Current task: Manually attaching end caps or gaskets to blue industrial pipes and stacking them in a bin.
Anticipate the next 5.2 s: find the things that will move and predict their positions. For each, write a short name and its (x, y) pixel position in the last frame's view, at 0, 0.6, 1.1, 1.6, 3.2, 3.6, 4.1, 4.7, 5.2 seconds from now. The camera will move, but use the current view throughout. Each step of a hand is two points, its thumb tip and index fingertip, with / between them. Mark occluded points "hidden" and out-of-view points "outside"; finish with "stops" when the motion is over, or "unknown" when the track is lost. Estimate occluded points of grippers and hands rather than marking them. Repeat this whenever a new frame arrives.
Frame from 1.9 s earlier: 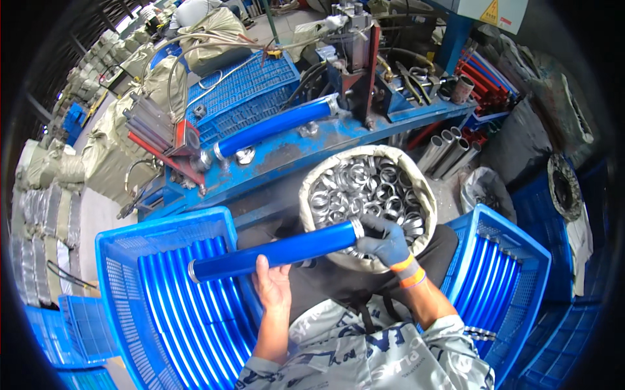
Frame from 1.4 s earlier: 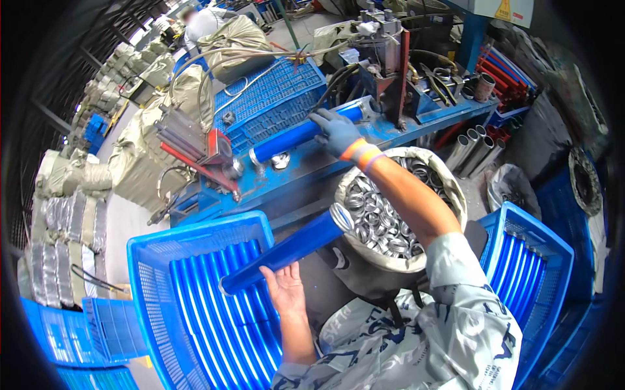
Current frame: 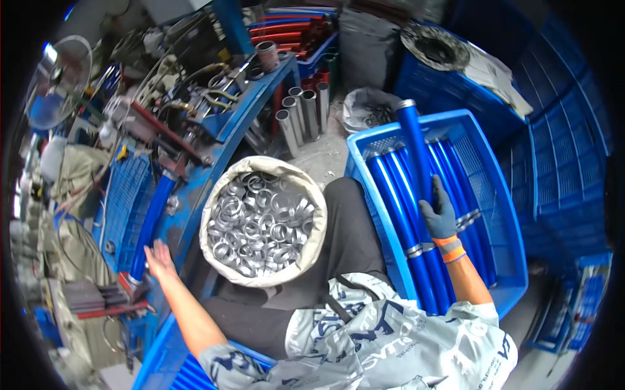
blue metal pipe: (420, 166) (394, 201) hidden hidden hidden hidden hidden hidden hidden
blue metal pipe: hidden hidden hidden (239, 377) (225, 317) (226, 316) (192, 357) (212, 330) (214, 329)
silver metal ring: hidden hidden hidden hidden (257, 258) (247, 259) outside (183, 380) (189, 385)
left hand: (144, 246)/(154, 246) (182, 339)/(179, 337) (234, 368)/(232, 373) (251, 377)/(246, 387) (226, 348)/(206, 322) (229, 340)/(207, 321) (191, 364)/(177, 351) (200, 352)/(196, 336) (208, 343)/(205, 332)
right hand: (423, 204)/(437, 178) (387, 210)/(389, 210) (330, 156)/(329, 154) (266, 229)/(261, 217) (265, 274)/(238, 241) (254, 261)/(231, 244) (254, 269)/(243, 267) (254, 269)/(248, 268) (251, 275)/(257, 277)

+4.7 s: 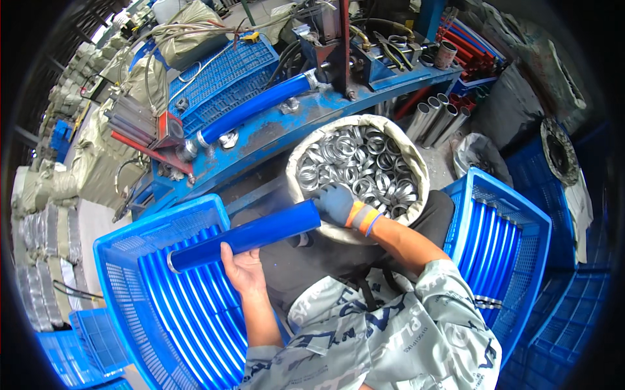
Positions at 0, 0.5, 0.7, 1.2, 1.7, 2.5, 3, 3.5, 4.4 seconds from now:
blue metal pipe: (254, 106) (254, 106) (254, 106) (241, 111) (223, 108) (539, 207) (476, 196) (389, 207) (339, 249)
blue metal pipe: (246, 237) (249, 237) (243, 235) (222, 233) (233, 198) (264, 109) (254, 107) stops
silver metal ring: (311, 79) (311, 79) (311, 79) (299, 81) (379, 148) (483, 275) (421, 220) (338, 181) (302, 200)
silver metal ring: (172, 262) (174, 271) (170, 270) (181, 281) (175, 236) (206, 139) (200, 142) stops
silver metal ring: hidden (323, 201) (321, 200) (252, 193) (296, 157) (319, 84) (308, 83) stops
left hand: (220, 249)/(226, 232) (233, 246)/(236, 233) (233, 242)/(234, 232) (200, 255)/(213, 240) (226, 198)/(238, 189) (243, 104)/(251, 109) (255, 116)/(260, 122) (372, 199)/(341, 158) (304, 228)/(260, 154)
right hand: (320, 212)/(315, 208) (330, 214)/(334, 219) (328, 216)/(329, 218) (253, 122)/(248, 99) (286, 98)/(274, 67) (506, 244)/(517, 226) (477, 207)/(463, 192) (379, 253)/(378, 223) (362, 289)/(326, 270)

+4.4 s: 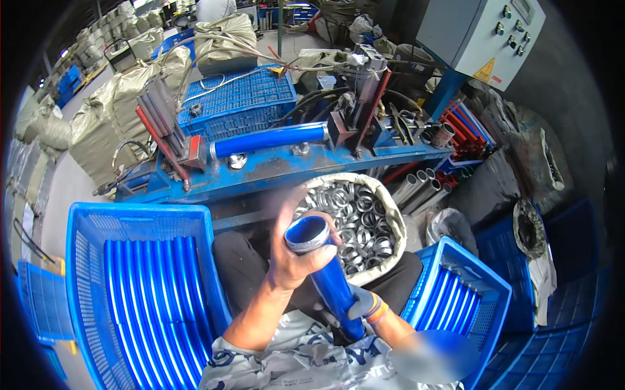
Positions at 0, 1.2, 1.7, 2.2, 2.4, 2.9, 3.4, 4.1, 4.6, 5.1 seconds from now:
blue metal pipe: (332, 283) (384, 239) (460, 319) (459, 314) (456, 320) (456, 320) hidden hidden hidden hidden
blue metal pipe: (270, 138) (270, 138) (270, 138) (270, 138) (270, 138) (270, 138) (275, 144) (482, 325) (476, 331) hidden
silver metal ring: (307, 234) (375, 186) (481, 282) hidden hidden hidden hidden hidden hidden hidden
silver metal ring: (213, 150) (213, 150) (213, 150) (213, 150) (213, 150) (214, 157) (216, 165) (475, 361) hidden hidden
silver metal ring: (325, 131) (325, 131) (325, 131) (325, 131) (325, 131) (327, 131) (329, 131) (503, 284) hidden hidden
left hand: (333, 251)/(304, 184) (315, 191)/(316, 186) (260, 181)/(261, 179) (298, 202)/(290, 192) (311, 211)/(306, 202) (300, 181)/(294, 171) (264, 157)/(263, 139) (340, 249)/(347, 227) (346, 279)/(352, 264) (295, 272)/(288, 254)
right hand: (351, 317)/(318, 298) (395, 286)/(406, 268) (454, 336)/(469, 335) (453, 320)/(467, 317) (427, 314)/(444, 308) (423, 307)/(434, 300) (428, 288)/(437, 275) (460, 344)/(477, 343) (460, 320)/(467, 322) (338, 257)/(346, 237)

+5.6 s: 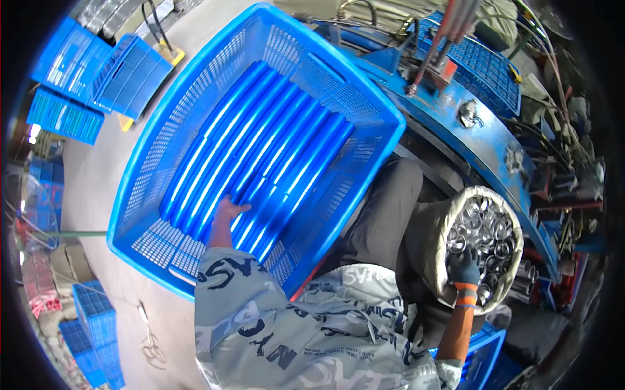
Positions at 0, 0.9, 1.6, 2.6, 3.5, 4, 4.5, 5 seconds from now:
blue metal pipe: (244, 200) (412, 189) (499, 269) (512, 259) (513, 138) (529, 139) (510, 133) (516, 142)
silver metal ring: hidden (510, 268) (525, 292) (508, 208) (480, 98) (502, 104) (475, 93) (478, 98)
silver metal ring: hidden (482, 279) (492, 296) (503, 277) (545, 180) (558, 180) (544, 177) (545, 180)
left hand: (246, 210)/(228, 199) (359, 203)/(363, 174) (435, 242)/(463, 226) (458, 215)/(459, 207) (501, 120)/(494, 124) (509, 112)/(502, 121) (501, 117)/(487, 125) (312, 120)/(299, 111)
right hand: (455, 258)/(469, 246) (491, 272)/(485, 258) (487, 283)/(494, 261) (489, 282)/(495, 263) (483, 277)/(494, 276) (483, 280)/(493, 278) (483, 278)/(494, 274) (475, 276)/(486, 268)

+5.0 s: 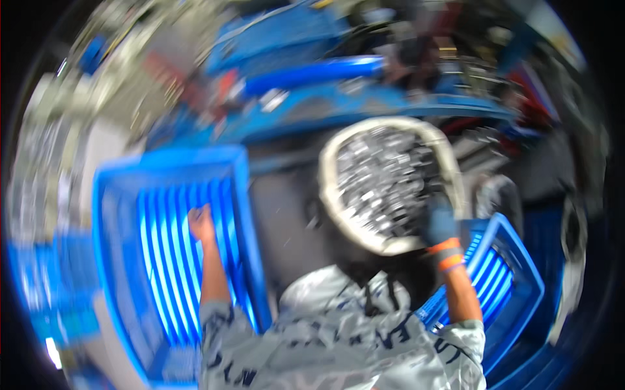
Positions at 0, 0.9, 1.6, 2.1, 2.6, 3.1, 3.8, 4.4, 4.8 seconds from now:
blue metal pipe: (311, 74) (311, 74) (311, 74) (311, 74) (311, 74) (311, 74) (310, 80) (360, 63) (555, 242)
blue metal pipe: hidden (232, 213) (320, 232) (251, 213) (309, 207) (316, 206) (242, 221) (253, 209) (315, 76)
silver metal ring: (255, 90) (259, 93) (259, 93) (259, 93) (259, 93) (259, 93) (244, 96) (310, 20) (611, 198)
silver metal ring: (392, 70) (392, 74) (392, 74) (392, 74) (392, 74) (392, 74) (385, 70) (452, 184) (480, 280)
silver metal ring: hidden (388, 216) (394, 217) (141, 163) (204, 205) (211, 201) (187, 244) (186, 232) (236, 96)
silver metal ring: hidden hidden hidden hidden (392, 206) (392, 203) (336, 184) (326, 186) (388, 68)
left hand: (193, 212)/(183, 212) (243, 245)/(231, 226) (301, 244)/(314, 214) (249, 219)/(254, 190) (274, 205)/(289, 192) (281, 203)/(294, 191) (234, 228)/(241, 217) (239, 215)/(251, 204) (306, 69)/(310, 75)
right hand: (413, 211)/(418, 195) (414, 217)/(390, 190) (393, 241)/(395, 199) (395, 168)/(402, 158) (398, 230)/(414, 177) (396, 223)/(400, 190) (350, 91)/(349, 68) (396, 114)/(409, 82) (515, 268)/(522, 251)

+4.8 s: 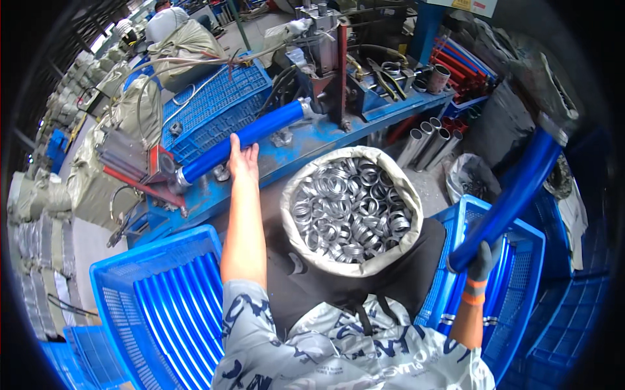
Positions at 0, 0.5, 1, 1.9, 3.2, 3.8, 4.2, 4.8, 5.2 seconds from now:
blue metal pipe: (512, 200) (517, 218) (518, 240) (518, 284) hidden hidden hidden hidden hidden
blue metal pipe: hidden hidden hidden hidden (186, 315) (286, 270) (290, 279) (223, 255) (274, 266)
silver metal ring: (553, 130) (545, 147) (534, 186) hidden hidden hidden hidden hidden hidden
silver metal ring: (453, 265) (469, 283) hidden hidden hidden hidden hidden hidden hidden
silver metal ring: (182, 177) (196, 172) hidden hidden (192, 171) stops
silver metal ring: hidden hidden hidden hidden (346, 229) (361, 243) (354, 248) (140, 206) (195, 281)
left hand: (233, 137)/(238, 139) (239, 135)/(251, 144) (229, 138)/(239, 143) (259, 220)/(256, 215) (208, 328)/(191, 325) (272, 288)/(271, 259) (274, 297)/(275, 267) (259, 277)/(243, 246) (241, 271)/(251, 256)
right hand: (484, 240)/(487, 220) (497, 251)/(510, 238) (500, 270)/(521, 261) (500, 262)/(511, 259) (364, 230)/(351, 222) (361, 263)/(363, 211) (359, 268)/(354, 227) (403, 230)/(402, 223) (379, 249)/(380, 244)

